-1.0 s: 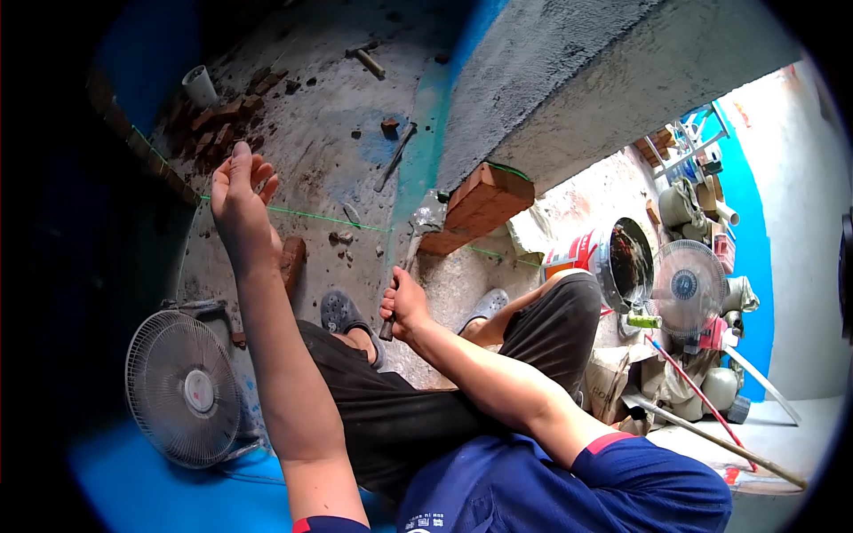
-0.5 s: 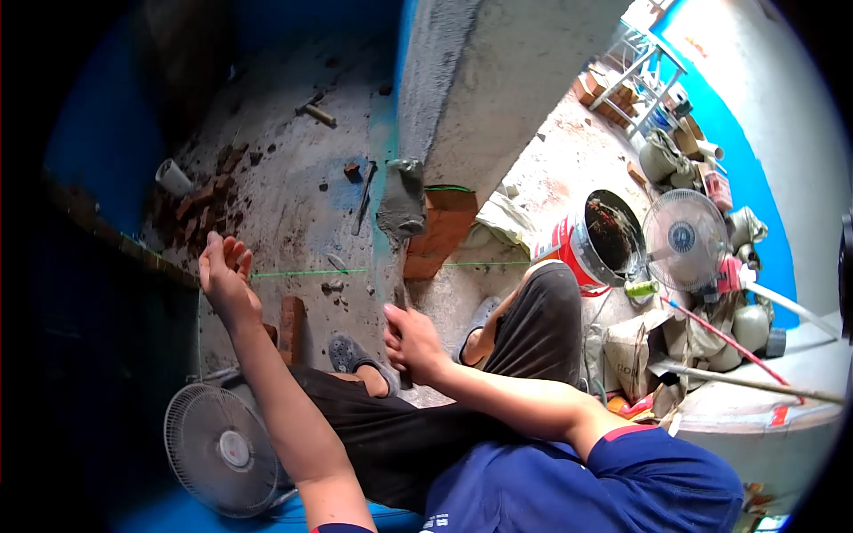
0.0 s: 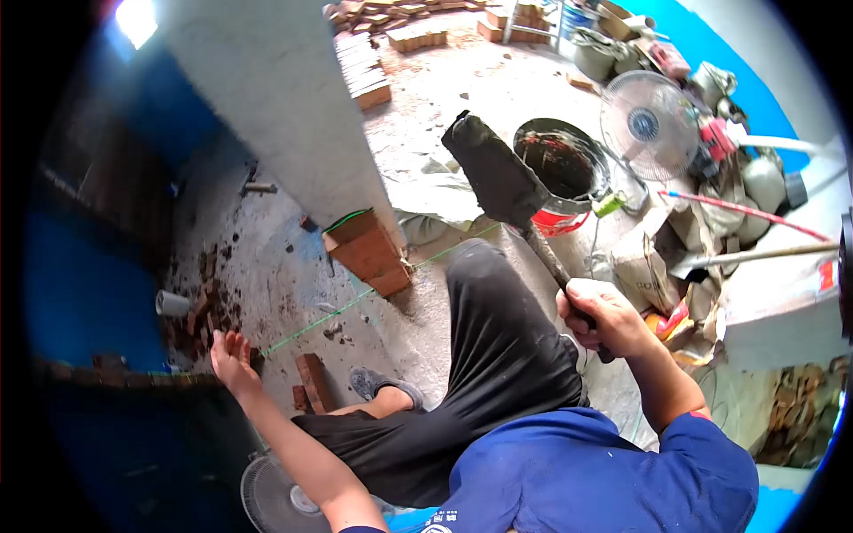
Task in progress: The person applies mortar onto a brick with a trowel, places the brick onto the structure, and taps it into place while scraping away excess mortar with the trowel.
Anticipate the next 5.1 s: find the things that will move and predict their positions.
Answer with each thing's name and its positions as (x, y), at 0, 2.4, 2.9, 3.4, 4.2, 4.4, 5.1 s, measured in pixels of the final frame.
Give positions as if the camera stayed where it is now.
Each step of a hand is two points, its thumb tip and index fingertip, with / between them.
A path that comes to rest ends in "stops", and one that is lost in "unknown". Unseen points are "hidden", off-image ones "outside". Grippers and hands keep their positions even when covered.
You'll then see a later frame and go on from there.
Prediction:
all-metal brick cleaver trowel: (520, 220) hidden hidden hidden (306, 435) (300, 442) (299, 443)
green-handled rectangular trowel: (602, 207) hidden hidden (565, 157) (402, 173) (389, 193) (419, 186)

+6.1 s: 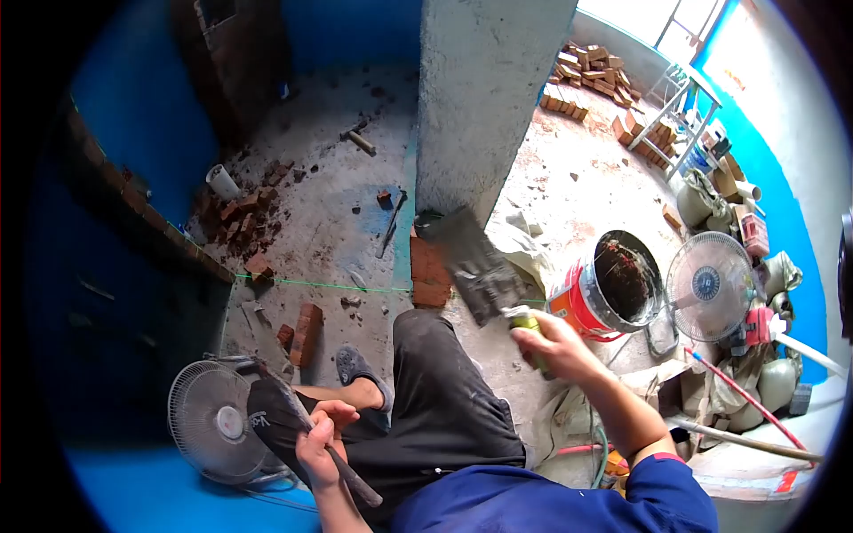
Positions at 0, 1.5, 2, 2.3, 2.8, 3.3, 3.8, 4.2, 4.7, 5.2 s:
all-metal brick cleaver trowel: (284, 380) (368, 345) (578, 276) (614, 287) (585, 302) (579, 313) (590, 316) (620, 302) (584, 288) (407, 315)
green-handled rectangular trowel: (488, 282) (658, 305) (607, 343) (610, 343) (643, 311) (652, 361) (639, 325) (596, 349) (648, 314) (625, 356)
left hand: (323, 422)/(337, 432) (357, 406)/(352, 423) (585, 314)/(566, 330) (615, 327)/(597, 339) (594, 342)/(577, 351) (588, 345)/(573, 344) (603, 342)/(591, 352) (614, 324)/(610, 333) (582, 319)/(570, 331) (388, 348)/(371, 343)
right hand: (513, 332)/(519, 334) (649, 339)/(657, 341) (597, 394)/(613, 381) (602, 389)/(618, 372) (642, 324)/(635, 335) (626, 402)/(638, 404) (616, 371)/(628, 368) (590, 376)/(602, 369) (644, 333)/(639, 342) (634, 379)/(621, 393)

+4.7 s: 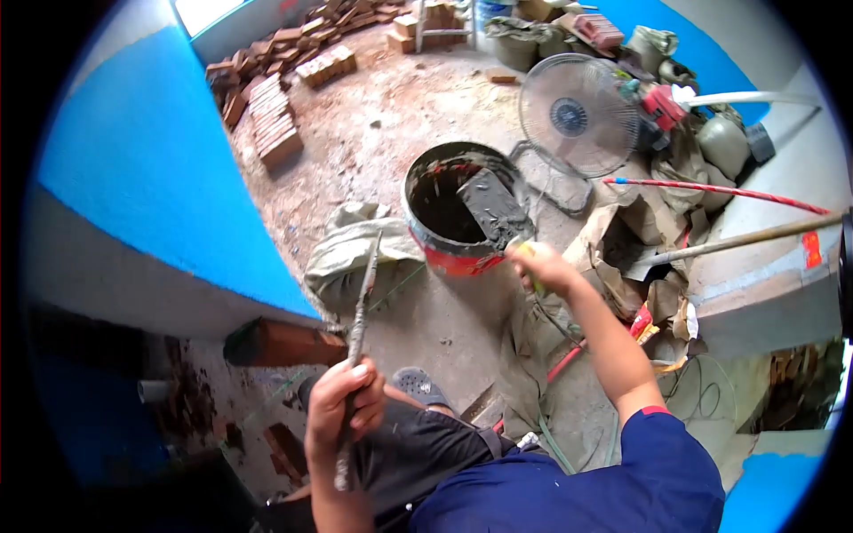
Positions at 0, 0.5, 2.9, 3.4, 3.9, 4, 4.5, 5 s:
all-metal brick cleaver trowel: (363, 306) (280, 429) (362, 372) hidden hidden hidden hidden hidden
green-handled rectangular trowel: (503, 223) (518, 276) hidden (465, 199) (518, 205) (530, 205) (510, 249) (529, 282)
red clay brick: (287, 450) (287, 450) hidden hidden (395, 323) (428, 290) (477, 276) (450, 283)
left hand: (358, 369)/(357, 388) (289, 463)/(281, 465) unknown
right hand: (512, 247)/(517, 257) (545, 293)/(543, 314) unknown

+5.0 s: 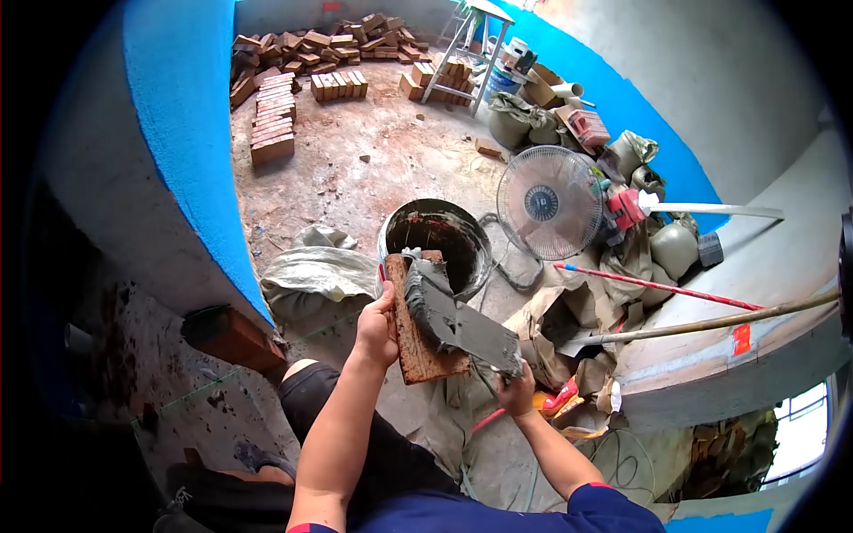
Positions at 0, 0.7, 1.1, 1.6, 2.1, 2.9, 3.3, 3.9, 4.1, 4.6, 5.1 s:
green-handled rectangular trowel: (480, 337) (496, 283) (480, 275) (466, 306) (460, 362) (485, 347) (485, 281) (447, 306) (428, 291) (449, 399) (412, 300)
red clay brick: (425, 320) (412, 324) (406, 327) (412, 318) (398, 312) (389, 311) (408, 331) (400, 304) (419, 320) (400, 291) (416, 313)
left hand: (387, 284)/(414, 279) (385, 287)/(405, 286) (387, 287)/(401, 294) (385, 279)/(392, 288) (372, 279)/(388, 272) (347, 281)/(372, 272) (365, 292)/(400, 294) (363, 283)/(390, 270) (376, 291)/(395, 276) (361, 278)/(389, 264) (365, 287)/(392, 274)
right hand: (497, 375)/(506, 362) (536, 335)/(555, 312) (524, 312)/(540, 302) (539, 316)/(539, 339) (519, 362)/(541, 382) (540, 383)/(540, 393) (530, 310)/(539, 321) (528, 303)/(550, 326) (494, 282)/(532, 303) (522, 376)/(558, 386) (472, 315)/(505, 331)

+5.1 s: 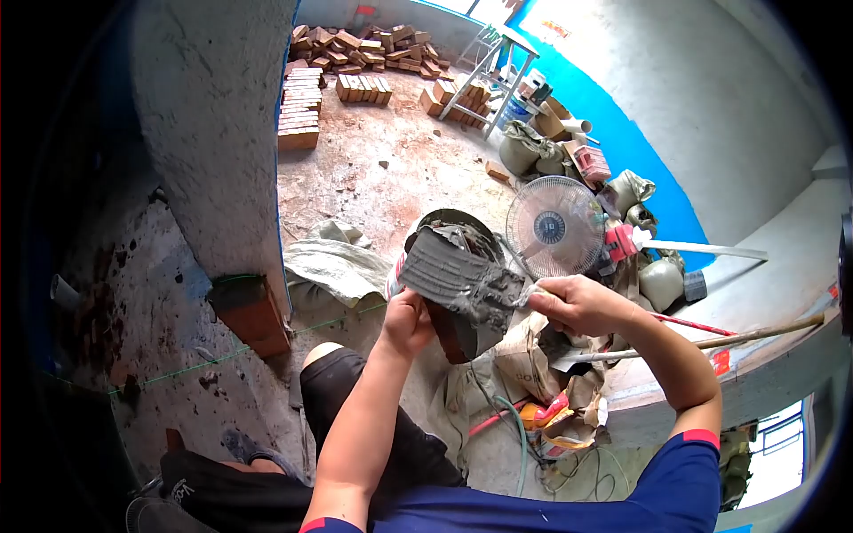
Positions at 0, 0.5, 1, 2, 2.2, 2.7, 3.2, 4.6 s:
green-handled rectangular trowel: (482, 284) (512, 254) (496, 207) (483, 301) (483, 302) (492, 309) stops
red clay brick: (460, 304) (452, 294) (455, 299) (414, 304) (337, 337) (189, 393) (189, 290) (222, 244)
left hand: (414, 276)/(441, 266) (415, 271)/(444, 262) (421, 277)/(445, 264) (351, 310)/(389, 288) (288, 359)/(331, 299) (169, 481)/(142, 404) (225, 284)/(163, 269) (242, 237)/(173, 264)
right hand: (532, 300)/(552, 318) (577, 255)/(572, 288) (529, 206)/(543, 237) (493, 311)/(492, 310) (491, 307)/(491, 306) (462, 372)/(461, 366) (419, 401)/(415, 399) (424, 392)/(421, 392)

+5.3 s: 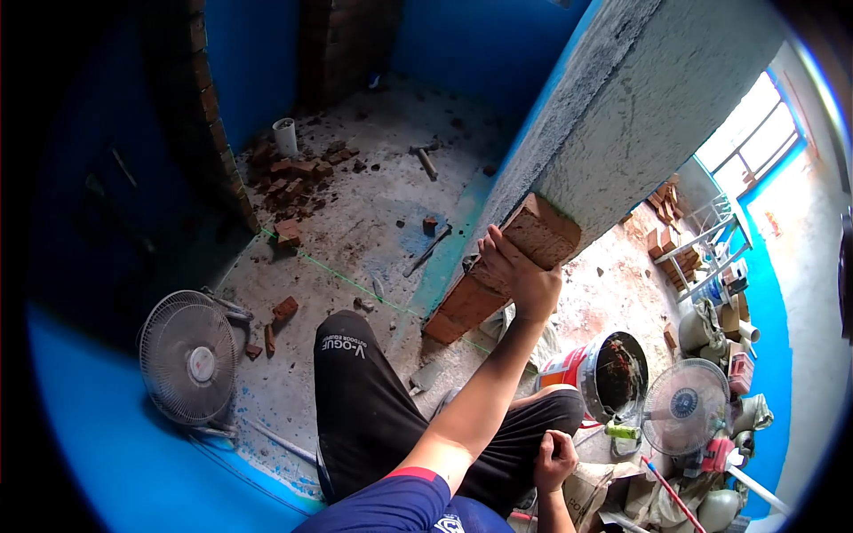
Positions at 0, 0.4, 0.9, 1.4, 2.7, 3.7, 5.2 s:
all-metal brick cleaver trowel: (420, 384) (414, 390) (408, 397) (419, 397) (565, 353) (551, 328) (512, 331)
left hand: (553, 252)/(491, 227) (543, 271)/(494, 222) (402, 226)/(397, 238) (396, 232)/(390, 225) (525, 265)/(495, 212) (527, 270)/(491, 214) (520, 267)/(509, 232)
right hand: (551, 435)/(549, 434) (548, 418)/(549, 415) (413, 403)/(413, 400) (390, 415)/(397, 422) (565, 416)/(567, 403) (576, 364)/(580, 365) (555, 368)/(571, 378)

